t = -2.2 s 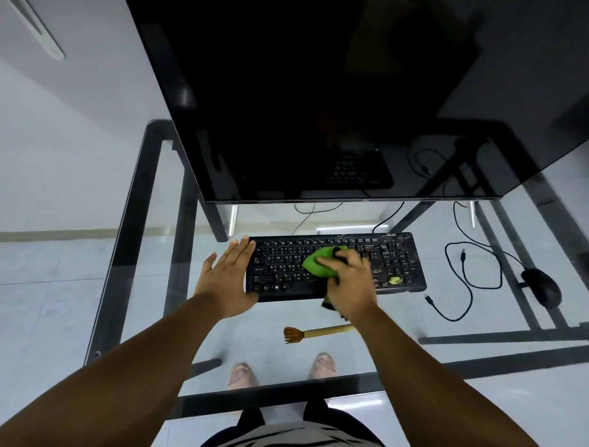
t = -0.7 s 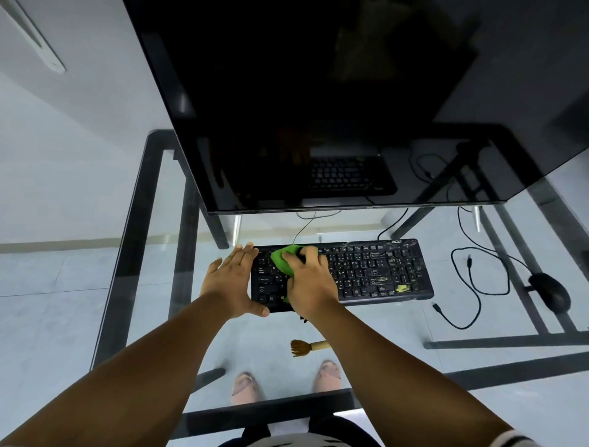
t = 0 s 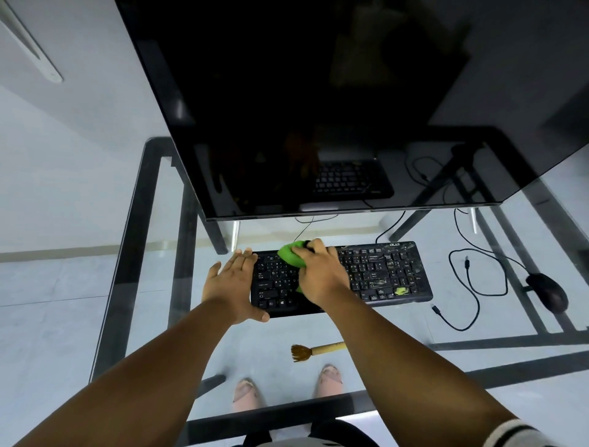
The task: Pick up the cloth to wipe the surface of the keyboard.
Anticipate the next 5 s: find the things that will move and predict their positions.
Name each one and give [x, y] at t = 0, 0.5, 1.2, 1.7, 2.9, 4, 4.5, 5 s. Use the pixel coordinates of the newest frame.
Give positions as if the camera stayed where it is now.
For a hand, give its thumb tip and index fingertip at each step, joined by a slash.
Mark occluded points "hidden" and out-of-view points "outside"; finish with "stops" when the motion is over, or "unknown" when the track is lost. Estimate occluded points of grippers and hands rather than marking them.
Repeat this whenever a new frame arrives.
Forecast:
green cloth with black trim: [294, 255] [284, 253] [281, 253] [321, 251] [356, 250] [394, 251] [406, 251] [411, 250]
left hand: [269, 312]/[251, 248] [270, 311]/[248, 248] [269, 311]/[240, 252] [271, 309]/[239, 254] [323, 307]/[299, 244] [352, 307]/[333, 241] stops
right hand: [306, 267]/[295, 243] [299, 271]/[283, 241] [295, 271]/[280, 243] [327, 265]/[321, 242] [366, 265]/[356, 241] [406, 265]/[392, 244] [419, 265]/[402, 246] [423, 263]/[408, 245]

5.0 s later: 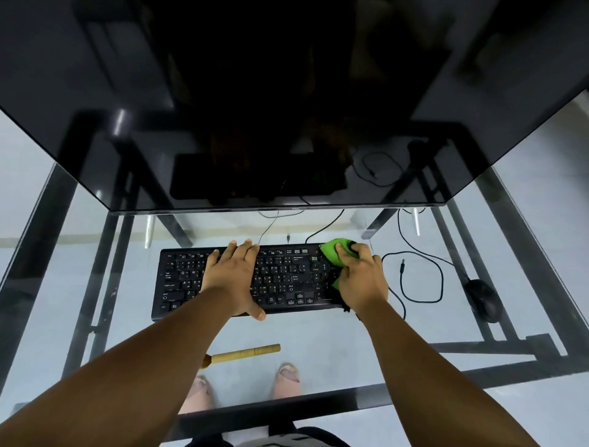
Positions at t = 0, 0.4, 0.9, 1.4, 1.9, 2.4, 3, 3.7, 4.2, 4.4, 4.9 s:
green cloth with black trim: [339, 253] [344, 275] [326, 285] [323, 297] [315, 302] [297, 303] [256, 299] [232, 289] [229, 288] [231, 290] [261, 281]
left hand: [267, 313]/[254, 240] [267, 314]/[255, 240] [267, 315]/[255, 240] [265, 317]/[255, 241] [262, 319]/[255, 242] [252, 321]/[254, 242] [201, 324]/[191, 244] [182, 328]/[178, 244] stops
right hand: [349, 267]/[337, 246] [355, 291]/[343, 270] [339, 306]/[319, 283] [340, 313]/[316, 305] [330, 321]/[307, 316] [314, 322]/[290, 316] [277, 316]/[251, 308] [246, 309]/[224, 290] [243, 307]/[223, 288] [242, 304]/[226, 288] [268, 299]/[259, 279]

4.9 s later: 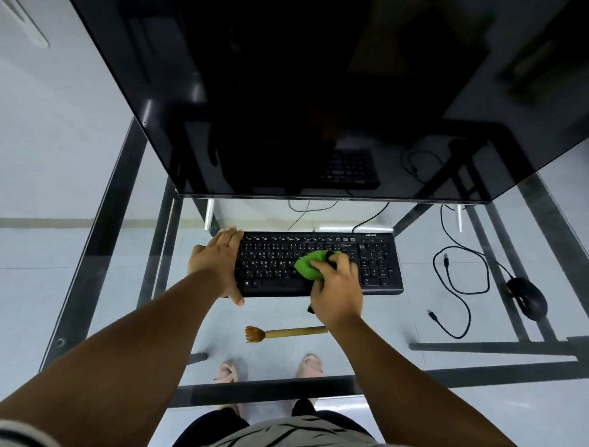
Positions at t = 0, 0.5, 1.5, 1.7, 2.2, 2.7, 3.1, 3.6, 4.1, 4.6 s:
green cloth with black trim: [315, 265] [314, 263] [300, 273] [292, 273] [299, 273] [319, 273] [348, 284] [347, 265] [343, 258] [342, 245]
left hand: [245, 304]/[239, 226] [245, 304]/[239, 226] [245, 304]/[240, 226] [245, 305]/[240, 226] [245, 305]/[239, 227] [268, 302]/[246, 227] [296, 300]/[278, 228] [306, 300]/[297, 227] [306, 300]/[292, 227] [300, 295]/[272, 225]
right hand: [321, 282]/[312, 263] [322, 276]/[311, 261] [317, 284]/[295, 278] [308, 287]/[285, 276] [316, 288]/[290, 275] [338, 291]/[314, 282] [360, 297]/[341, 296] [355, 285]/[342, 263] [354, 275]/[341, 252] [354, 258]/[340, 243]

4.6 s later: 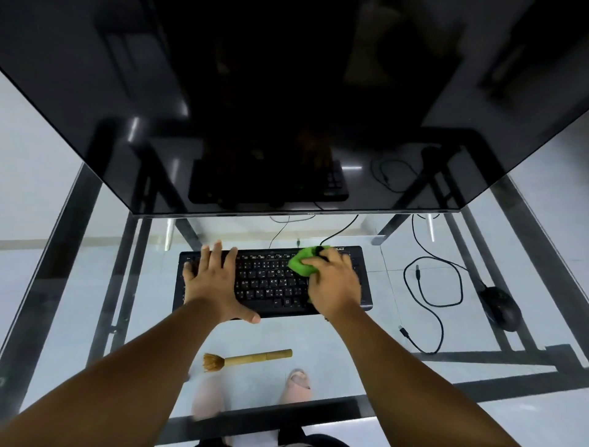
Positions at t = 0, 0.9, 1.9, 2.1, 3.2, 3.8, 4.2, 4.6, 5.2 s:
green cloth with black trim: [306, 262] [249, 263] [229, 249] [213, 260] [237, 262] [283, 261] [328, 250] [340, 268] [326, 291]
left hand: [261, 317]/[232, 244] [209, 317]/[202, 244] [192, 320]/[180, 244] [192, 319]/[175, 244] [185, 321]/[173, 246] [233, 305]/[214, 237] [262, 305]/[241, 240] [268, 291]/[244, 243] [299, 270]/[303, 274]
right hand: [318, 274]/[305, 260] [257, 272]/[248, 259] [239, 262]/[227, 242] [228, 270]/[210, 260] [247, 275]/[235, 258] [293, 280]/[281, 258] [335, 266]/[326, 242] [349, 268]/[362, 252] [335, 299]/[335, 282]

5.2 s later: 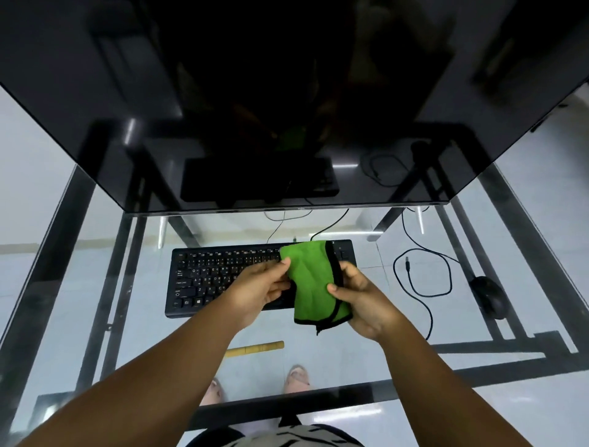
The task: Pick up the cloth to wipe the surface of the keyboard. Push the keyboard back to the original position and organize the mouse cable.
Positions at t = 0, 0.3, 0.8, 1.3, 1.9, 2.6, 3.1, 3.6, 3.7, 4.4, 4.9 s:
green cloth with black trim: [316, 283] [306, 306] [299, 332] [297, 341] [286, 352] [287, 356] stops
black keyboard: [262, 277] [262, 277] [262, 277] [262, 277] [262, 277] [262, 277] [263, 277] [263, 260] [263, 252] [260, 233] [260, 234]
wooden-handled brush: [241, 351] [241, 351] [241, 351] [238, 360] [237, 365] [239, 360] stops
left hand: [289, 263]/[293, 267] [294, 288]/[293, 279] [267, 317]/[260, 305] [234, 368]/[248, 361] [233, 378]/[245, 369] [219, 338]/[228, 329] [185, 279]/[159, 277] [184, 262]/[190, 269] [185, 255]/[190, 261] [194, 235]/[190, 240] [220, 245]/[196, 227]
right hand: [325, 291]/[325, 274] [308, 299]/[311, 284] [301, 329]/[311, 307] [298, 323]/[292, 305] [284, 324]/[293, 325] [310, 292]/[322, 284] [349, 262]/[357, 263] [347, 250]/[345, 254] [345, 242]/[342, 247] [335, 224]/[332, 227] [350, 227]/[361, 222]

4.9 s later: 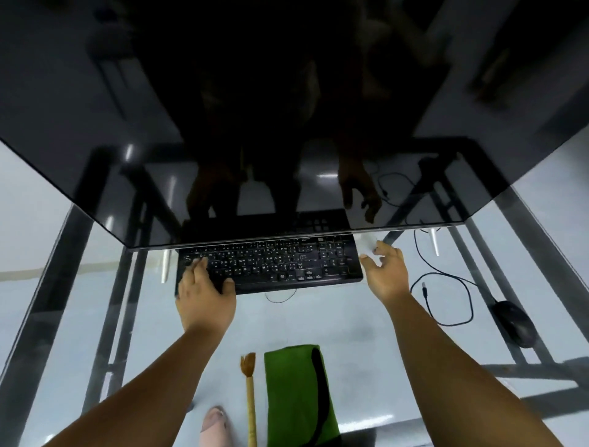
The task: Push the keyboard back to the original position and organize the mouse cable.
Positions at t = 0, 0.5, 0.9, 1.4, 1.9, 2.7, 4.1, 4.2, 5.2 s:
black wired mouse: [514, 323] [514, 323] [516, 319] [475, 269] [422, 244] [415, 246] stops
black USB cable: [434, 302] [434, 302] [434, 302] [434, 302] [434, 302] [434, 302] [388, 270] [376, 265] [355, 297]
left hand: [227, 279]/[202, 260] [358, 292]/[336, 257] [373, 290]/[351, 259] [356, 273]/[334, 244] [344, 271]/[322, 242] [345, 272]/[324, 243] [338, 270]/[349, 286] [345, 269]/[355, 286] [243, 246]/[243, 234]
right hand: [363, 254]/[374, 247] [473, 288]/[485, 266] [504, 327]/[517, 305] [464, 279]/[481, 265] [410, 252]/[431, 246] [430, 243]/[435, 241] [413, 268]/[412, 253] [388, 270]/[386, 245] [378, 310]/[368, 316]

